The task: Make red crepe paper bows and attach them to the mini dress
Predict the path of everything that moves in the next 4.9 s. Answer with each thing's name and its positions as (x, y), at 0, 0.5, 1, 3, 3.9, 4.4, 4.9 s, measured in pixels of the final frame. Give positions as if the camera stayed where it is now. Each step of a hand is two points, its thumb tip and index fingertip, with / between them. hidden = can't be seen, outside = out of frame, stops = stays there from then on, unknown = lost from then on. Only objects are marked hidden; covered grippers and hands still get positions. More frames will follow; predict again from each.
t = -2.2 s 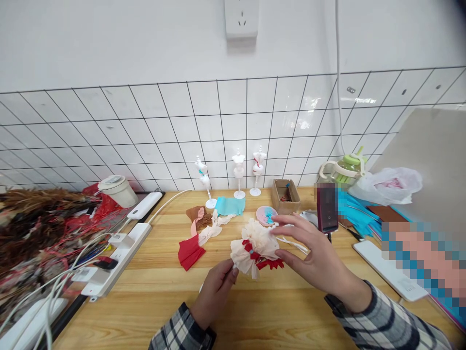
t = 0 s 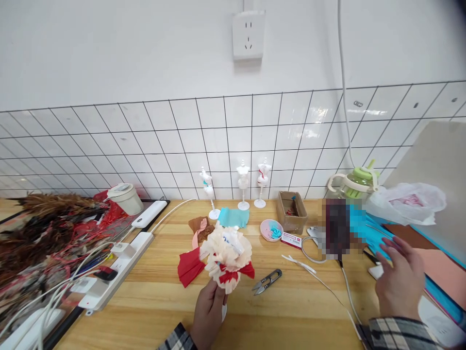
mini mannequin with cream and red crepe paper dress: (226, 258) (237, 298) (237, 309) (241, 322) (236, 313) stops
left hand: (224, 283)/(227, 299) (214, 315)/(219, 320) (203, 306)/(210, 277) unknown
right hand: (384, 246)/(386, 238) (288, 308)/(274, 287) (278, 322)/(260, 306) (271, 336)/(255, 319) (273, 330)/(252, 308) (273, 330)/(252, 306) (274, 328)/(253, 304)

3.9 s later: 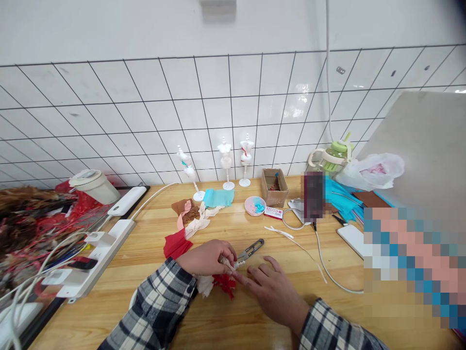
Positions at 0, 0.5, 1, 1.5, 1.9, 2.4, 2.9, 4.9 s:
mini mannequin with cream and red crepe paper dress: (221, 281) (220, 281) (221, 281) (221, 280) (221, 281) (222, 280) (223, 280) (219, 265)
left hand: (231, 276)/(233, 272) (231, 274)/(234, 272) (229, 270)/(234, 269) (228, 270)/(234, 269) (226, 269)/(234, 269) (228, 268)/(234, 267) (227, 270)/(235, 270) (192, 276)/(193, 281)
right hand: (254, 289)/(235, 274) (254, 289)/(235, 273) (255, 287)/(236, 271) (256, 288)/(236, 272) (257, 287)/(236, 273) (248, 289)/(241, 276) (238, 278)/(238, 280) (256, 261)/(252, 252)

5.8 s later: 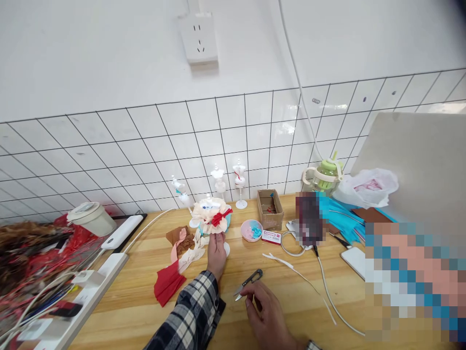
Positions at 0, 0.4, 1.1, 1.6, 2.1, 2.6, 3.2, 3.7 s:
black thread snips: (249, 283) (249, 283) (240, 296) (245, 300) (249, 304) (250, 302) (235, 280) (245, 283)
red crepe paper piece: (168, 284) (168, 284) (168, 284) (168, 284) (168, 284) (168, 284) (168, 284) (149, 284)
left hand: (218, 233)/(223, 233) (223, 238)/(219, 236) (225, 239)/(227, 236) (225, 242)/(226, 235) (224, 244)/(222, 235) (223, 246)/(223, 236) (167, 295)/(163, 282) (146, 292)/(153, 285)
right hand: (251, 301)/(241, 297) (250, 301)/(241, 298) (251, 301)/(238, 295) (252, 300)/(239, 296) (251, 302)/(239, 299) (251, 302)/(239, 298) (238, 283)/(233, 277) (235, 291)/(234, 290)

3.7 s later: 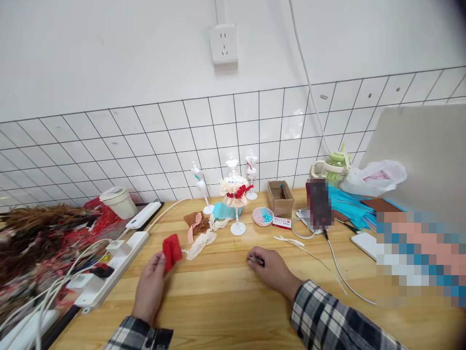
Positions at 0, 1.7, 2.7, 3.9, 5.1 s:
black thread snips: (257, 260) (255, 266) (264, 279) (253, 275) (249, 274)
red crepe paper piece: (172, 252) (236, 266) (252, 302) (227, 277) (232, 273)
left hand: (171, 256)/(174, 254) (245, 274)/(242, 256) (235, 289)/(235, 255) (231, 268)/(231, 252) (236, 277)/(235, 257)
right hand: (250, 262)/(248, 263) (244, 269)/(245, 268) (262, 281)/(252, 280) (249, 259)/(250, 283) (246, 267)/(252, 286)

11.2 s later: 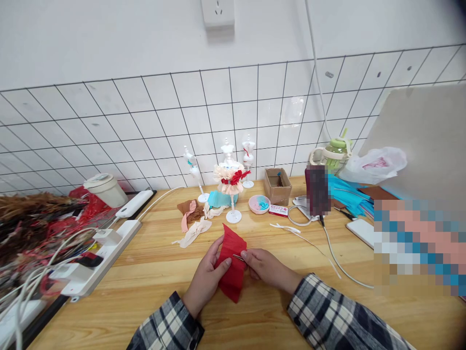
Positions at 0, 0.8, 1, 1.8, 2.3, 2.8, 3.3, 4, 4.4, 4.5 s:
red crepe paper piece: (232, 262) (235, 260) (236, 261) (235, 260) (235, 260) (236, 265) (240, 267) stops
left hand: (233, 258)/(224, 233) (235, 260)/(227, 235) (235, 261)/(227, 235) (236, 263)/(226, 234) (231, 259)/(225, 232) (233, 260)/(227, 232) (237, 263)/(228, 234) (238, 266)/(229, 235) (235, 261)/(233, 241) (235, 261)/(234, 248)
right hand: (240, 251)/(245, 271) (238, 255)/(241, 265) (239, 257)/(241, 265) (239, 262)/(231, 257) (239, 258)/(237, 259) (238, 257)/(234, 259) (238, 258)/(233, 258) (237, 258)/(232, 262) (238, 256)/(233, 258) (238, 255)/(234, 258)

